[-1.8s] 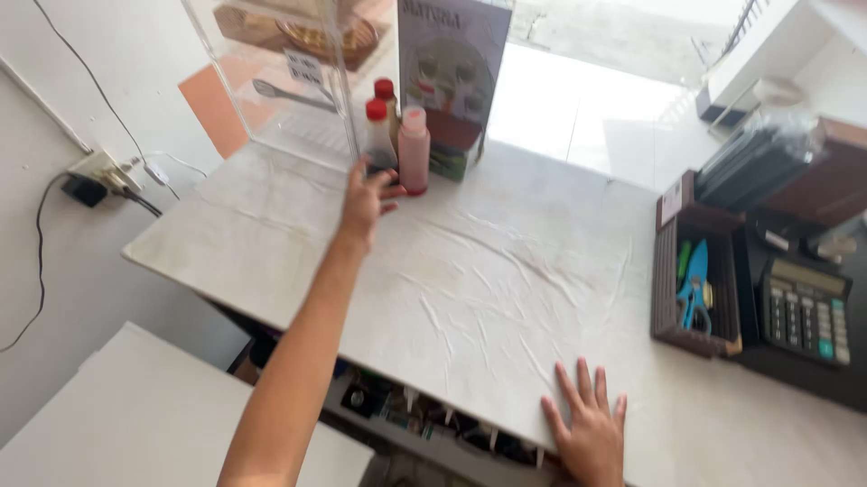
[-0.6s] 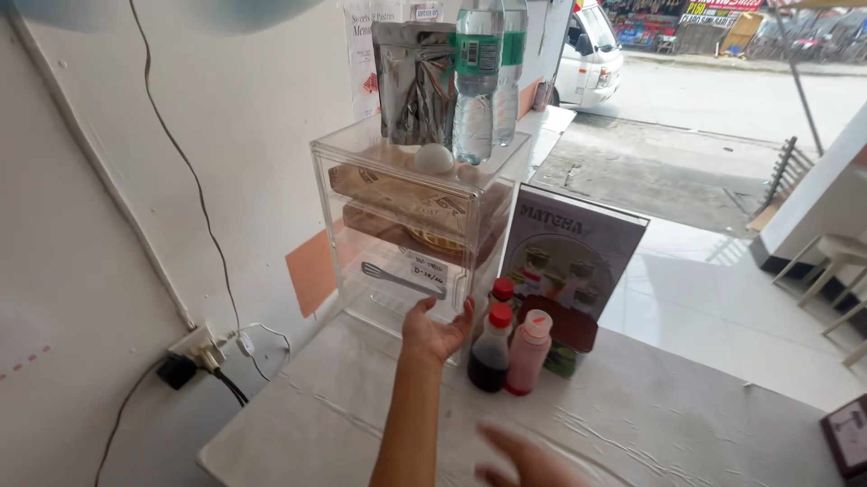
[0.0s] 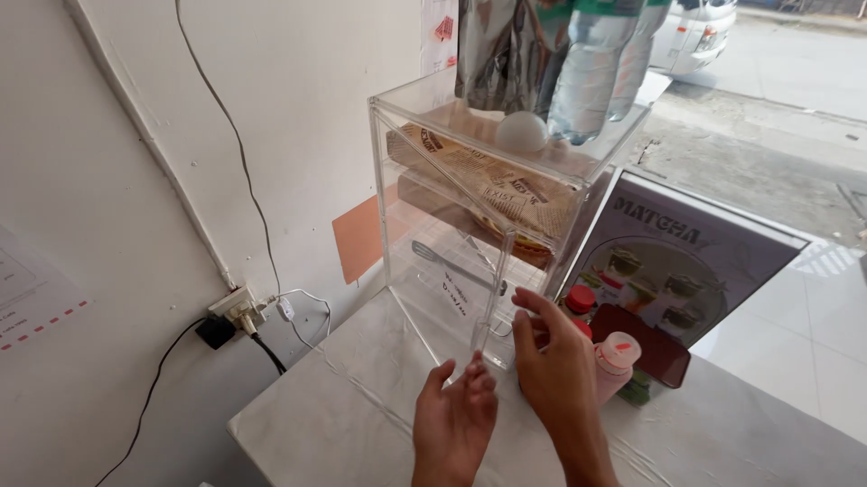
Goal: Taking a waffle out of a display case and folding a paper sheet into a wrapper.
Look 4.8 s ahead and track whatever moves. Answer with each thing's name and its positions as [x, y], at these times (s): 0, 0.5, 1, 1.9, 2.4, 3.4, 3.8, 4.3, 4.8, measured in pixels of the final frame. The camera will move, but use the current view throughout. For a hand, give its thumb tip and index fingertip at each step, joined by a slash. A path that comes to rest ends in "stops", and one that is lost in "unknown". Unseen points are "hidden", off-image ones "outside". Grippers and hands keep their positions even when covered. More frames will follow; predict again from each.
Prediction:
clear acrylic display case door: [436, 260] [107, 310] stops
orange oval plastic basket: [518, 241] [508, 231] [470, 226] [319, 432] [319, 432] [319, 432] [328, 432] stops
square yellow waffle: hidden [509, 226] [471, 231] [324, 434] [324, 434] [324, 434] [324, 434] [324, 434] [346, 408]
square yellow waffle: hidden hidden [434, 220] [249, 473] stops
metal tongs: [457, 266] [457, 266] [457, 266] [364, 269] [360, 307] outside [311, 485] [322, 482] [322, 465]
left hand: [451, 361]/[475, 361] [407, 478]/[406, 460] outside/[417, 478] [274, 437]/[272, 426] [268, 435]/[274, 426] [302, 429]/[292, 430] [311, 425]/[304, 440] stops
right hand: [521, 316]/[522, 295] [509, 223]/[491, 224] [474, 248]/[448, 246] [396, 276]/[417, 246] [409, 320]/[422, 288] outside/[419, 443] outside/[422, 433] [449, 468]/[428, 424] [438, 443]/[431, 413]

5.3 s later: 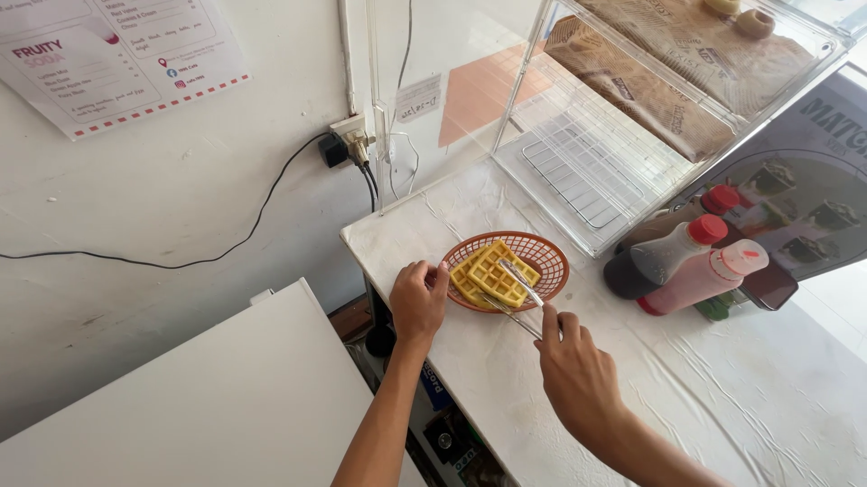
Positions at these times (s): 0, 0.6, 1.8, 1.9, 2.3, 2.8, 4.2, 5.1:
orange oval plastic basket: [504, 272] [503, 270] [494, 279] [493, 280] [491, 267] [488, 259] [486, 254] [496, 253]
square yellow waffle: [503, 273] [503, 273] [489, 282] [490, 284] [486, 270] [483, 263] [469, 261] [473, 261]
metal tongs: [520, 298] [573, 276] [555, 288] [557, 285] [557, 277] [548, 275] [545, 257] [513, 276]
left hand: [445, 263]/[436, 280] [443, 261]/[433, 278] [425, 259]/[417, 279] [426, 259]/[417, 278] [426, 257]/[416, 279] [428, 258]/[417, 278] [433, 259]/[418, 282] [437, 260]/[423, 283]
right hand: [537, 346]/[550, 302] [592, 260]/[613, 306] [591, 279]/[602, 311] [592, 280]/[601, 313] [589, 275]/[592, 312] [581, 273]/[578, 307] [568, 237]/[579, 272] [543, 278]/[542, 310]

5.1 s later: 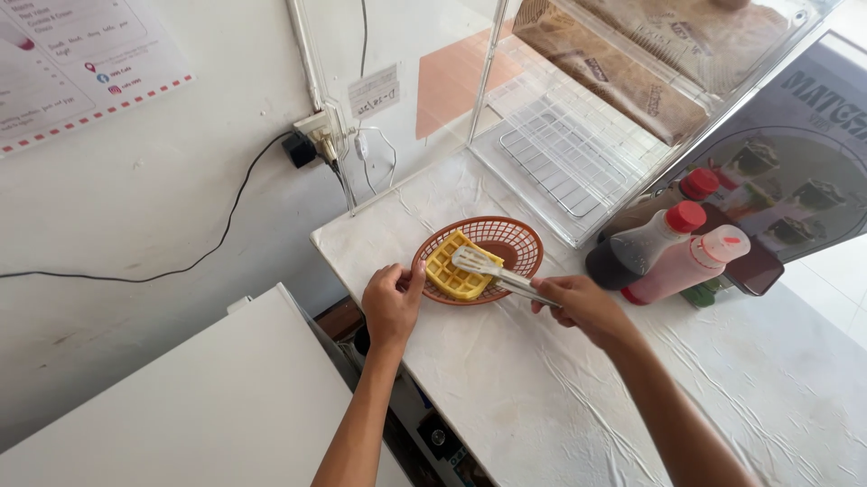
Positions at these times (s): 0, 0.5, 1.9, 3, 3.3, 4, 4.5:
orange oval plastic basket: [478, 260] [477, 254] [496, 254] [496, 279] [467, 384] outside outside
square yellow waffle: [462, 264] [479, 253] [496, 252] [498, 279] [468, 375] outside outside
metal tongs: [504, 277] [516, 267] [567, 310] [503, 285] [476, 395] outside outside
left hand: [424, 263]/[411, 286] [422, 266]/[412, 290] [443, 268]/[434, 275] [444, 295]/[438, 300] [422, 433]/[418, 427] outside [388, 280]/[362, 250]
right hand: [535, 279]/[535, 312] [547, 273]/[542, 302] [557, 344]/[579, 323] [536, 288]/[545, 267] [513, 378]/[517, 343] [430, 462]/[416, 431] [529, 383]/[516, 366]

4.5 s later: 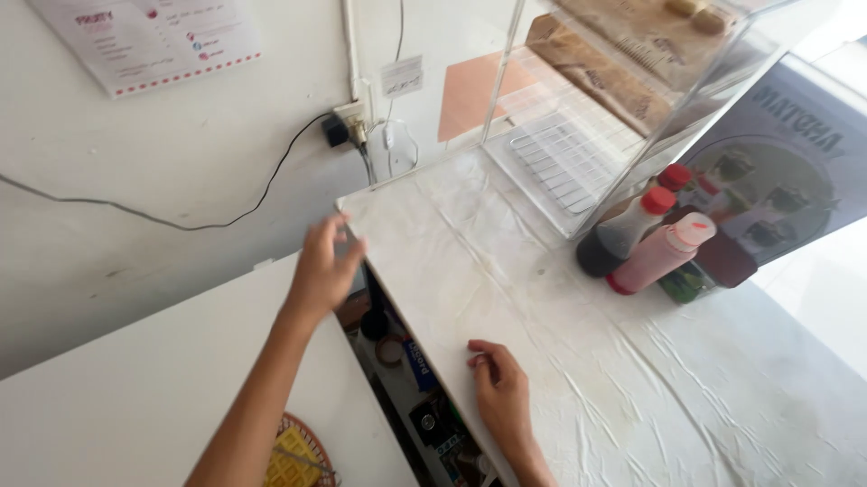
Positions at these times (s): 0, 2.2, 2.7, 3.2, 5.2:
metal tongs: [306, 460] hidden hidden hidden [754, 81]
left hand: [365, 245]/[347, 218] [554, 157]/[552, 171] [539, 166]/[515, 201] [466, 357]/[458, 372] unknown

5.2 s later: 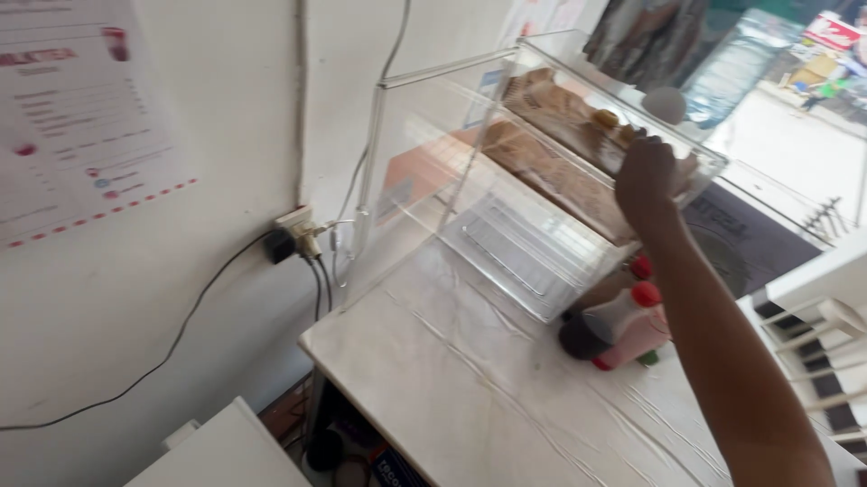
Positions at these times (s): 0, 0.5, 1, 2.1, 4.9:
metal tongs: [626, 135] [631, 118] [450, 461] [672, 286] outside
small yellow mini donut: [606, 120] [613, 95] [373, 421] hidden hidden
small golden-brown mini donut: [630, 134] [630, 134] [630, 134] [630, 134] outside
right hand: [635, 168]/[647, 157] [640, 156]/[644, 136] [488, 468]/[478, 430] [643, 317]/[677, 270] outside

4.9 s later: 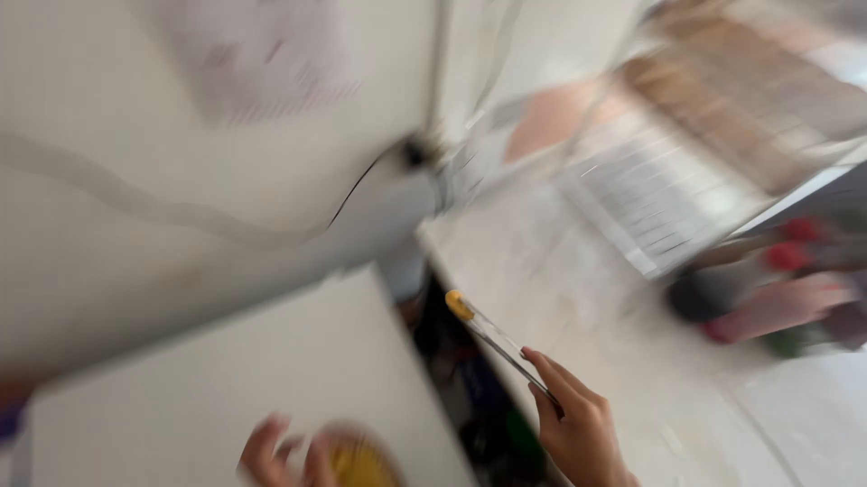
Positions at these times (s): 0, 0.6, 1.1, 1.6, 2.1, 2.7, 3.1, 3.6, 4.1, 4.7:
orange oval plastic basket: [355, 457] [391, 418] [366, 424] [366, 424] hidden hidden hidden hidden hidden hidden
metal tongs: [504, 348] [421, 437] [409, 384] [361, 404] hidden hidden hidden hidden hidden hidden
small golden-brown mini donut: [459, 304] [371, 441] [362, 428] [362, 428] hidden hidden hidden hidden hidden hidden
right hand: [531, 384]/[528, 343] [464, 479]/[449, 438] [427, 405]/[433, 362] [467, 421]/[492, 373] outside outside outside unknown

